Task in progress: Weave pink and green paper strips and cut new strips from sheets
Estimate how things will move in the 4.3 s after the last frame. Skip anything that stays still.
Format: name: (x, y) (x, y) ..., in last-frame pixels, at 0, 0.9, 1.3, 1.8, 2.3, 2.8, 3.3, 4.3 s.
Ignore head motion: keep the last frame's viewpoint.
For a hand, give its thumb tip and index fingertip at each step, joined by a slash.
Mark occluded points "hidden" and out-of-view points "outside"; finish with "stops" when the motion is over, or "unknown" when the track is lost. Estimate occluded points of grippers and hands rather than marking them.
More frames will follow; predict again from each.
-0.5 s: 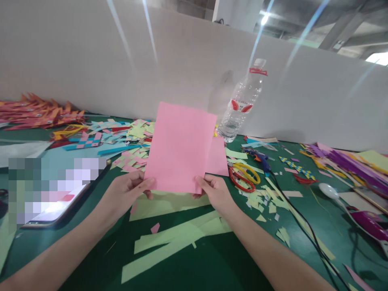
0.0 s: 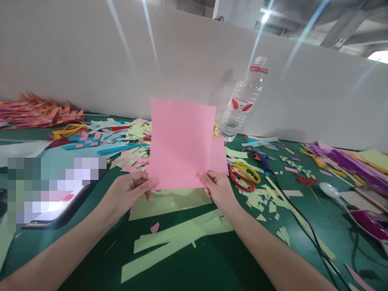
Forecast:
pink paper sheets: (181, 145) (182, 168) (176, 167) (184, 165) (178, 164) (175, 161) (173, 170) (175, 169)
red and yellow scissors: (244, 175) (244, 175) (244, 175) (244, 175) (244, 175) (244, 175) (244, 175) (245, 166)
left hand: (158, 182)/(150, 192) (150, 169)/(159, 186) (171, 221)/(171, 226) (171, 224)/(160, 244) (164, 198)/(153, 214) (150, 174)/(139, 193) (155, 187)/(150, 193) (157, 192)/(167, 178)
right hand: (199, 172)/(196, 180) (177, 195)/(179, 206) (169, 211)/(167, 224) (180, 196)/(188, 214) (214, 159)/(221, 180) (209, 165)/(218, 182) (227, 170)/(227, 176) (246, 167)/(253, 161)

